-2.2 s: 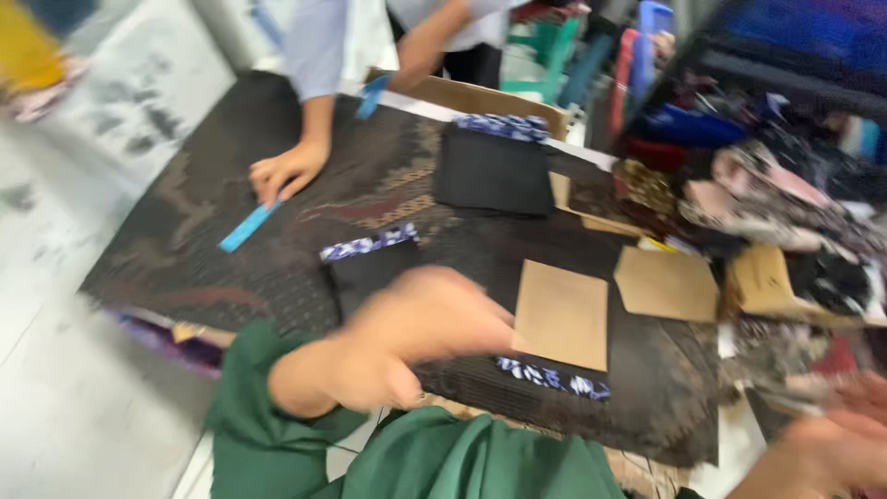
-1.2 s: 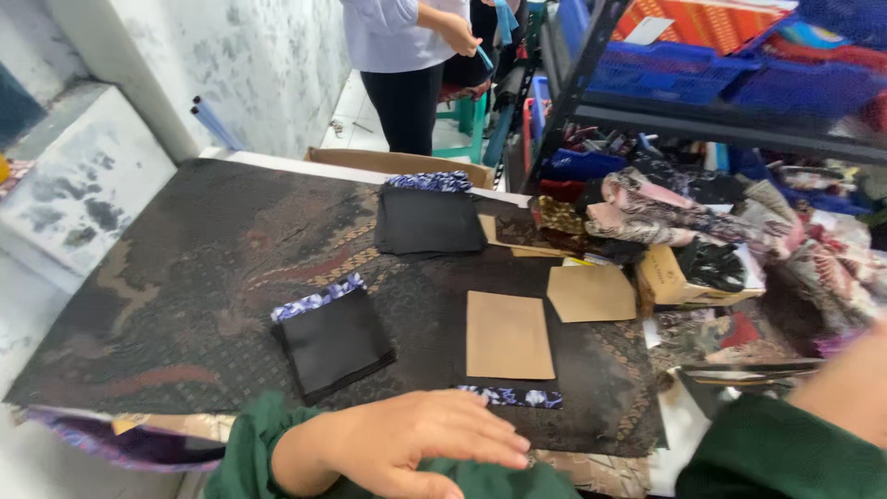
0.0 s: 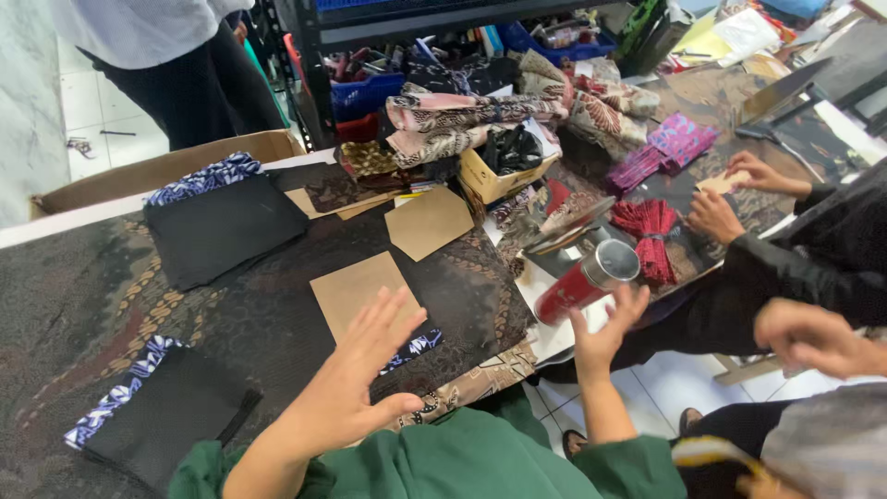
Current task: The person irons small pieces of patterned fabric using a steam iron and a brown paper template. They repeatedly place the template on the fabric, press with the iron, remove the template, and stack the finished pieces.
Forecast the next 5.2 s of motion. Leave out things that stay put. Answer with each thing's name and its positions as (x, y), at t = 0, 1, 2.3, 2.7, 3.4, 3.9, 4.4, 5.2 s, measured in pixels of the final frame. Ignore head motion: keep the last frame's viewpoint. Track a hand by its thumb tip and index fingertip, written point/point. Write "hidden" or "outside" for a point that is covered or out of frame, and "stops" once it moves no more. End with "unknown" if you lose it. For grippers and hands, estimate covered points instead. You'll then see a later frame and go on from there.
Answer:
red thermos with steel cap: (582, 284) (356, 388) outside outside outside outside outside outside
iron with grey handle: (571, 238) (571, 238) (140, 483) outside (253, 425) (249, 443) (263, 442) (296, 413)
left hand: (423, 405)/(419, 315) (381, 410)/(298, 340) outside outside outside outside outside outside
right hand: (569, 308)/(643, 284) (547, 273)/(586, 249) (183, 464)/(180, 454) outside (275, 413)/(272, 399) (277, 437)/(278, 429) (291, 437)/(284, 428) (328, 396)/(327, 391)

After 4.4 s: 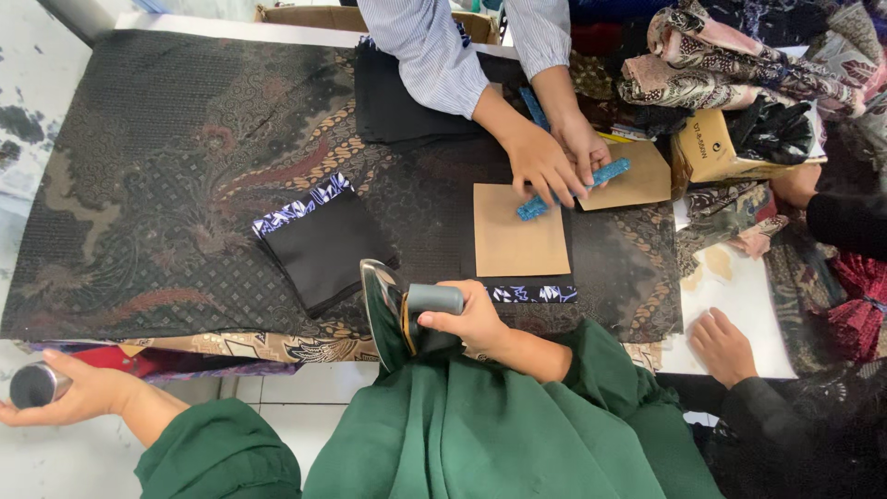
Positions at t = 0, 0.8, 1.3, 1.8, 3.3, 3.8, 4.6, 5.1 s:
red thermos with steel cap: (80, 369) (39, 365) (71, 356) (101, 361) hidden hidden hidden hidden
iron with grey handle: (402, 312) (432, 298) (406, 317) (413, 310) (449, 287) (435, 297) (442, 306) (449, 307)
left hand: (42, 352)/outside (53, 335)/outside (93, 345)/(32, 359) (134, 335)/(96, 333) (485, 333)/(480, 289) (482, 328)/(484, 308) (488, 343)/(489, 323) (496, 346)/(496, 330)
right hand: (422, 320)/(417, 307) (461, 300)/(460, 295) (433, 328)/(428, 308) (437, 329)/(446, 321) (493, 316)/(487, 255) (591, 270)/(631, 243) (745, 281)/(777, 283) (635, 253)/(642, 237)

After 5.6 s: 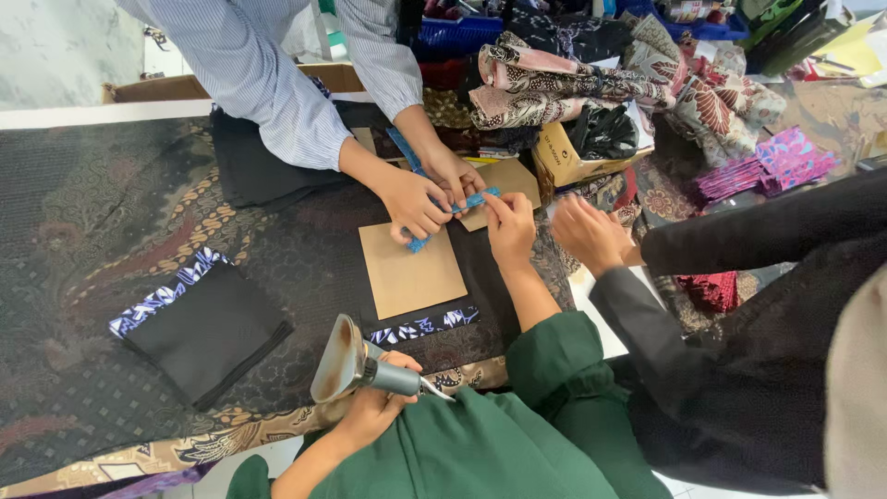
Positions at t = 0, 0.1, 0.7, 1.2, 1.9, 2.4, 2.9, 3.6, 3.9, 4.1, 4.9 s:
iron with grey handle: (358, 365) (357, 365) (356, 366) (353, 366) (352, 367) (360, 365) (360, 359) (360, 362) (351, 361) (343, 350) (625, 264)
left hand: (419, 396)/(416, 373) (418, 397)/(416, 375) (415, 398)/(414, 379) (416, 398)/(413, 374) (404, 391)/(403, 362) (402, 382)/(403, 360) (402, 380)/(402, 358) (402, 383)/(408, 372) (399, 384)/(401, 362) (397, 377)/(399, 354) (609, 311)/(608, 301)
right hand: (489, 207)/(488, 197) (483, 205)/(481, 195) (489, 212)/(489, 210) (434, 329)/(430, 323) (399, 411)/(390, 363) (403, 406)/(396, 361) (407, 405)/(396, 359) (403, 412)/(394, 357) (443, 337)/(451, 293) (576, 251)/(579, 234) (629, 299)/(638, 284)

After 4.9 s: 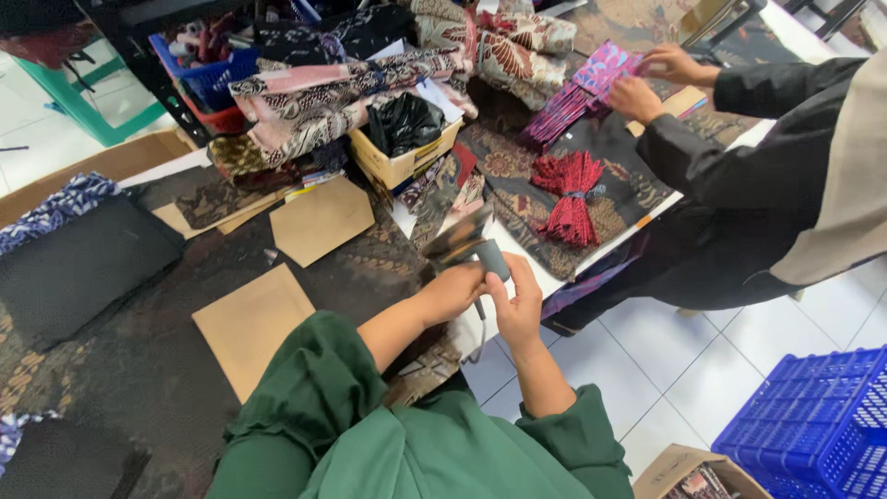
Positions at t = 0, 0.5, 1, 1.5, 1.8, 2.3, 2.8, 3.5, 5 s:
iron with grey handle: (468, 245) (485, 247) stops
purple and pink patterned fabric strip: hidden hidden hidden (582, 198) (559, 289) (535, 311) (505, 307) (484, 341) hidden
left hand: (492, 288)/(491, 276) (505, 291)/(501, 267) (366, 370)/(373, 341) (356, 356)/(372, 318) (510, 352)/(502, 277) (476, 329)/(494, 310) (451, 317)/(473, 288) (479, 354)/(485, 338) (448, 354)/(448, 317)
right hand: (488, 276)/(492, 258) (560, 175)/(562, 169) (558, 146)/(555, 144) (619, 178)/(630, 172) (627, 255)/(628, 255) (557, 309)/(563, 295) (529, 309)/(534, 310) (490, 348)/(493, 335) (581, 130)/(588, 125)

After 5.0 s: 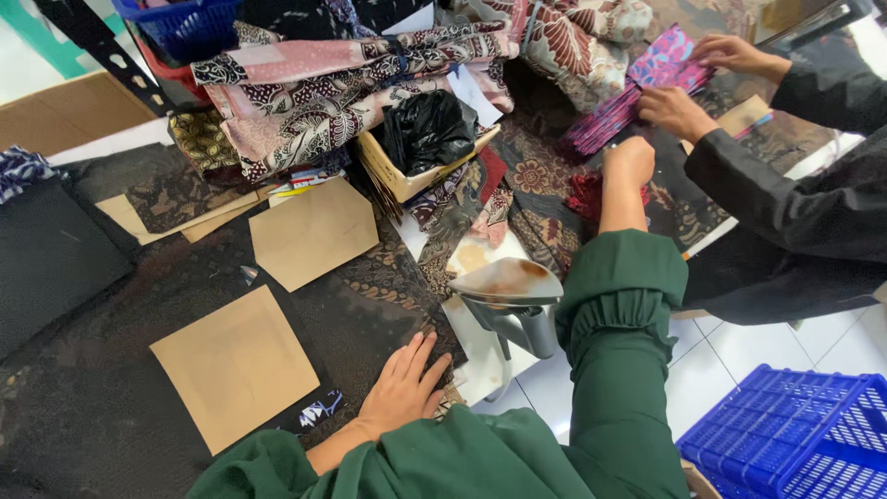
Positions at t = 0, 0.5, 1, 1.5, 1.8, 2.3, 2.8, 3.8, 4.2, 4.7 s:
tied bundle of red fabric strips: (589, 201) (589, 201) (589, 201) (589, 201) (589, 201) (592, 213) (617, 322) (572, 412) (563, 418) (549, 435)
left hand: (443, 395)/(446, 355) (443, 396)/(448, 354) (444, 391)/(448, 351) (441, 383)/(443, 347) (437, 390)/(441, 356) (383, 412)/(389, 388) (423, 443)/(433, 418) (542, 429)/(577, 388) (533, 413)/(548, 391) (513, 441)/(503, 439)
right hand: (614, 138)/(622, 132) (610, 125)/(620, 126) (589, 117)/(628, 105) (522, 366)/(561, 324) (508, 321)/(532, 300) (580, 229)/(628, 213) (634, 371)/(626, 310) (568, 450)/(585, 375) (558, 451)/(574, 381) (552, 465)/(558, 398)

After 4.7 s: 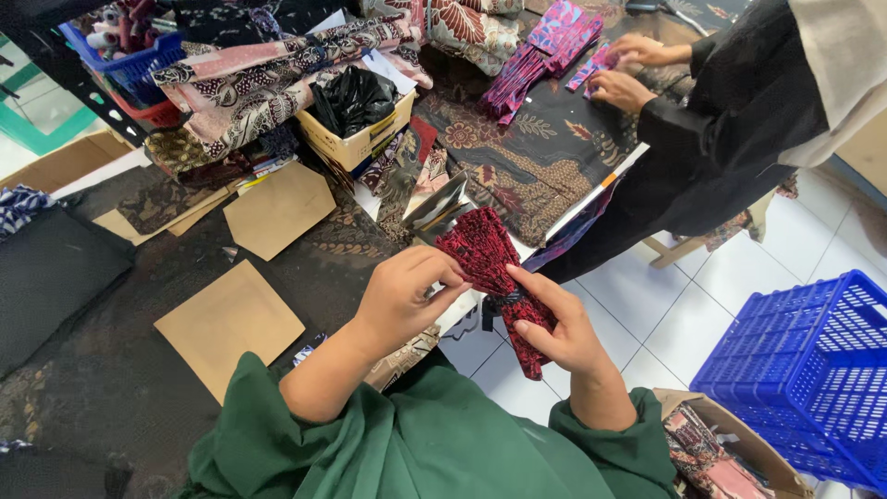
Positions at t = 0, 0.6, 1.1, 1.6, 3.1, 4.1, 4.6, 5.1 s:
tied bundle of red fabric strips: (502, 288) (568, 204) (477, 115) (487, 124) (453, 146) stops
six-sided brown paper template: (280, 209) (280, 209) (280, 209) (280, 209) (281, 197) (248, 186) stops
square brown paper template: (229, 327) (229, 327) (229, 327) (229, 327) (229, 327) (229, 327) (262, 318) (249, 322)
left hand: (467, 289)/(454, 282) (415, 291)/(409, 263) (259, 368)/(255, 356) (260, 371)/(257, 363) (210, 376)/(179, 363) outside (290, 359)/(274, 324) (282, 372)/(275, 360)
right hand: (519, 327)/(510, 269) (579, 244)/(592, 184) (488, 159)/(489, 122) (506, 162)/(520, 129) (298, 214)/(281, 203) (254, 246)/(255, 242) (426, 280)/(428, 273) (336, 334)/(310, 316)

